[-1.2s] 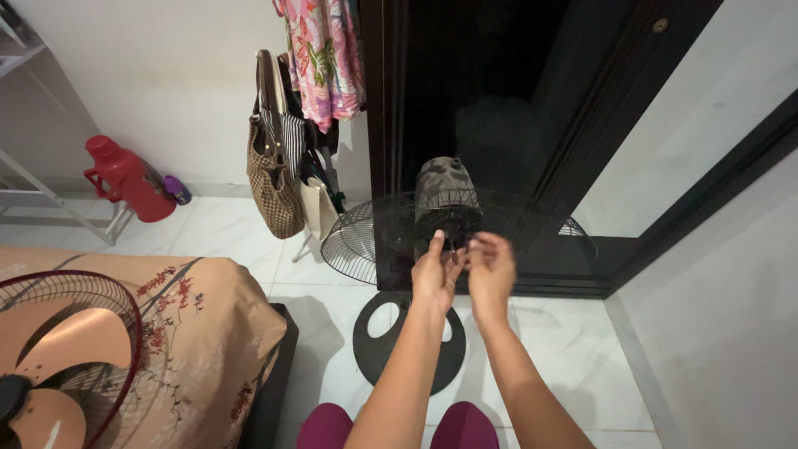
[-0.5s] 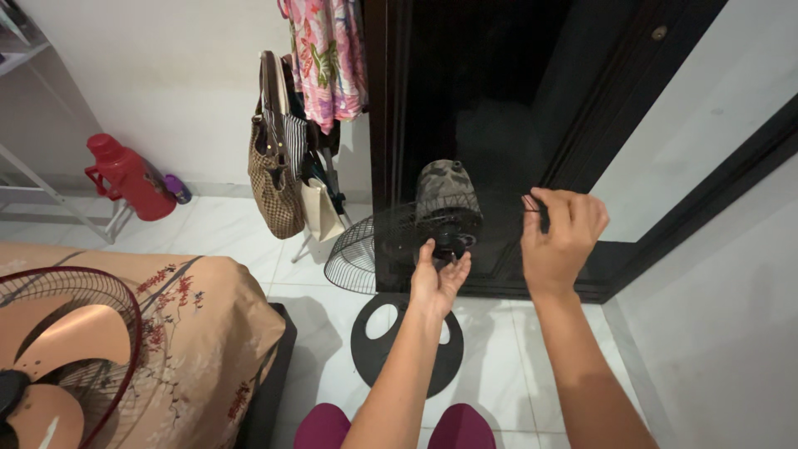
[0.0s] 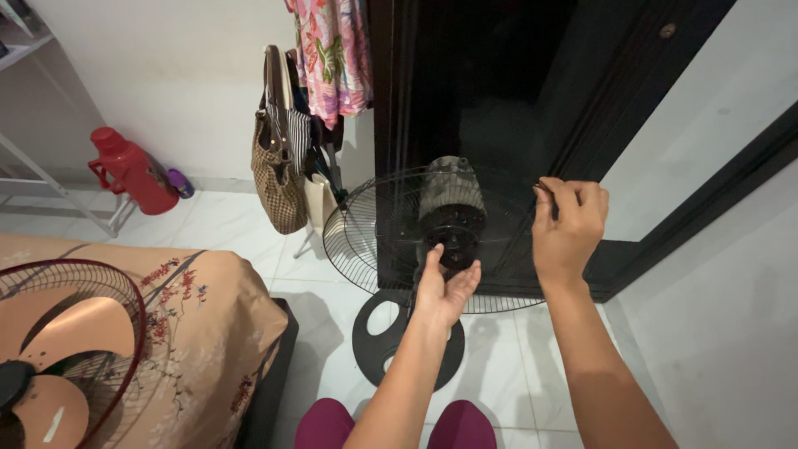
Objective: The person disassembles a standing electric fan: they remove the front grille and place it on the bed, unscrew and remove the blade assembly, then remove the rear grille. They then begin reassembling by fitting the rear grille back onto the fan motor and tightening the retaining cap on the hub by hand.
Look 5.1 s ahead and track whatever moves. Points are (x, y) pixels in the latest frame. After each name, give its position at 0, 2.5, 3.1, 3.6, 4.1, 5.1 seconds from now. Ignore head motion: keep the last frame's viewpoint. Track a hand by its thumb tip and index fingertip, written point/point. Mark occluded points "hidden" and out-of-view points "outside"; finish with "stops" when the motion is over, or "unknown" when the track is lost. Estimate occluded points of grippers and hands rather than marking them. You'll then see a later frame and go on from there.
black wire rear fan grille: (449, 239) hidden (479, 229) (477, 243) (469, 244) (466, 247)
black plastic retaining cap: (456, 253) (36, 376) (15, 381) stops
left hand: (438, 246)/(453, 255) (62, 377)/(2, 364) (214, 274)/(171, 246) (373, 224)/(351, 202) (354, 217)/(363, 222) (348, 219)/(358, 225)

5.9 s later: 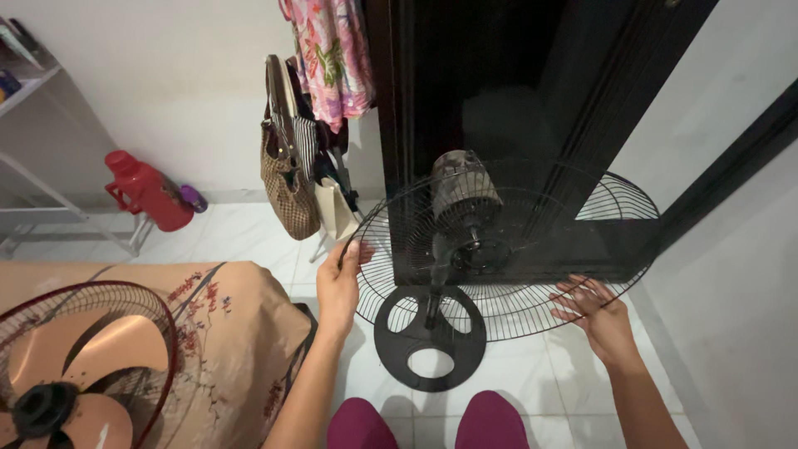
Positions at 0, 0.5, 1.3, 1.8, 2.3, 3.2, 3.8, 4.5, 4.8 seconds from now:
black wire rear fan grille: (489, 251) (461, 255) (107, 303) (40, 399) (60, 405) (72, 405) (76, 404) (74, 404) (52, 402)
left hand: (354, 244)/(367, 248) (305, 256)/(321, 256) outside outside outside outside outside outside outside
right hand: (579, 290)/(570, 278) (561, 288)/(554, 277) (293, 264)/(288, 245) (192, 305)/(181, 280) (199, 316)/(186, 293) (209, 300)/(210, 284) (203, 305)/(209, 291) (206, 311)/(200, 299) (204, 310)/(196, 294)

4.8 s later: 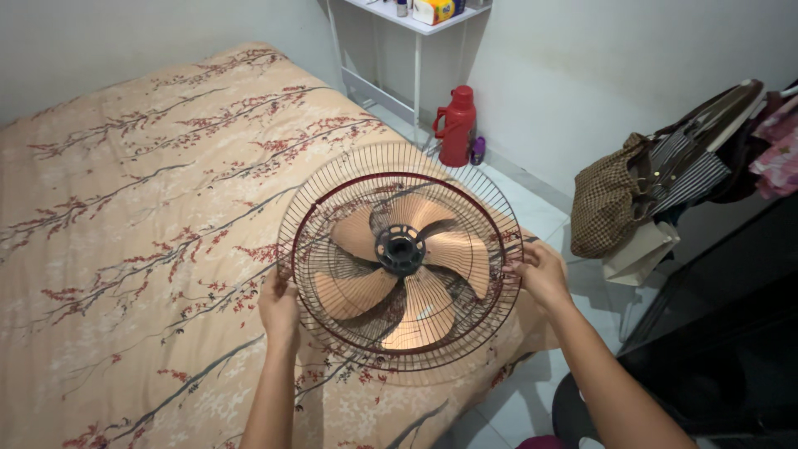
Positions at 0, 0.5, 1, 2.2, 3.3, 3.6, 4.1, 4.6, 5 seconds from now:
black wire rear fan grille: (400, 249) (477, 250) (702, 332) outside outside outside outside outside outside
left hand: (294, 283)/(283, 260) (343, 283)/(332, 261) (504, 306)/(505, 275) (676, 351)/(687, 331) (673, 344)/(683, 323) (679, 346)/(687, 327) (677, 346)/(684, 328) (675, 349)/(683, 331) (678, 352)/(685, 334)
right hand: (515, 264)/(514, 246) (615, 315)/(629, 286) outside outside outside outside outside outside outside

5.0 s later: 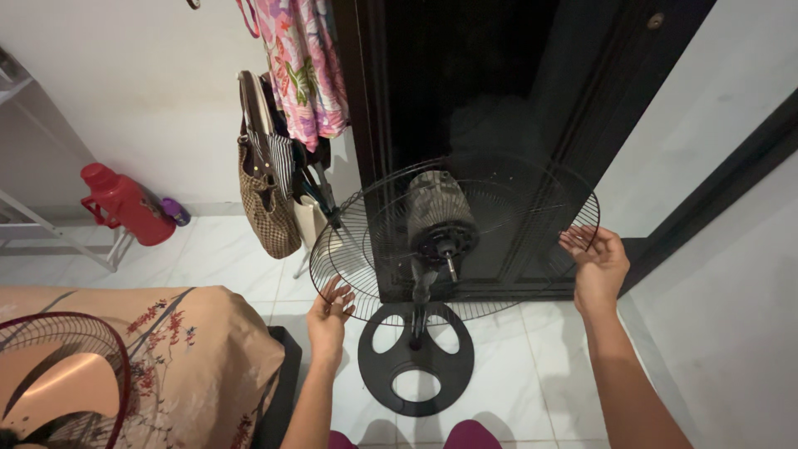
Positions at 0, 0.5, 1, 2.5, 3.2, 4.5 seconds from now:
black plastic retaining cap: (0, 439) (0, 439) (0, 439) (0, 439) (20, 438) (226, 343)
left hand: (340, 298)/(338, 279) (347, 300)/(339, 281) (350, 302)/(337, 283) outside outside (234, 367)/(204, 333)
right hand: (574, 248)/(585, 228) (573, 249)/(583, 231) (570, 258)/(584, 239) (207, 371)/(208, 360) (115, 433)/(117, 404) (235, 374)/(234, 324)

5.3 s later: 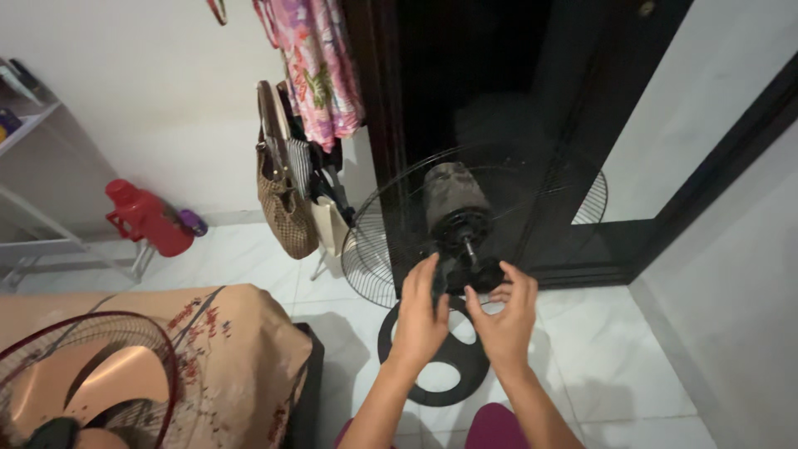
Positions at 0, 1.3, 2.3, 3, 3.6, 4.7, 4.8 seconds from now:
black plastic retaining cap: (473, 276) (468, 244) (469, 242) stops
left hand: (444, 298)/(434, 254) (458, 285)/(469, 254) (462, 287)/(472, 255) stops
right hand: (467, 289)/(503, 261) (460, 254)/(483, 229) (471, 252)/(486, 233) (461, 253)/(489, 240) (467, 251)/(488, 231) stops

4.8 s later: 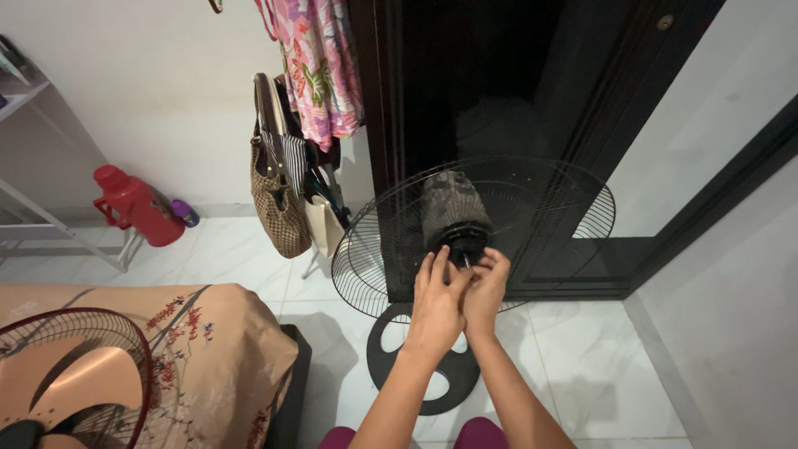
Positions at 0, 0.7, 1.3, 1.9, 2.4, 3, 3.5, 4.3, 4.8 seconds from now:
left hand: (454, 301)/(468, 268) (454, 304)/(469, 268) (445, 319)/(460, 272) (456, 311)/(466, 269) stops
right hand: (462, 264)/(487, 248) (455, 260)/(482, 248) (449, 261)/(473, 239) (460, 267)/(460, 243) (451, 265)/(479, 240) (455, 266)/(470, 239) (459, 265)/(461, 240) (468, 263)/(479, 238) (455, 259)/(483, 244)

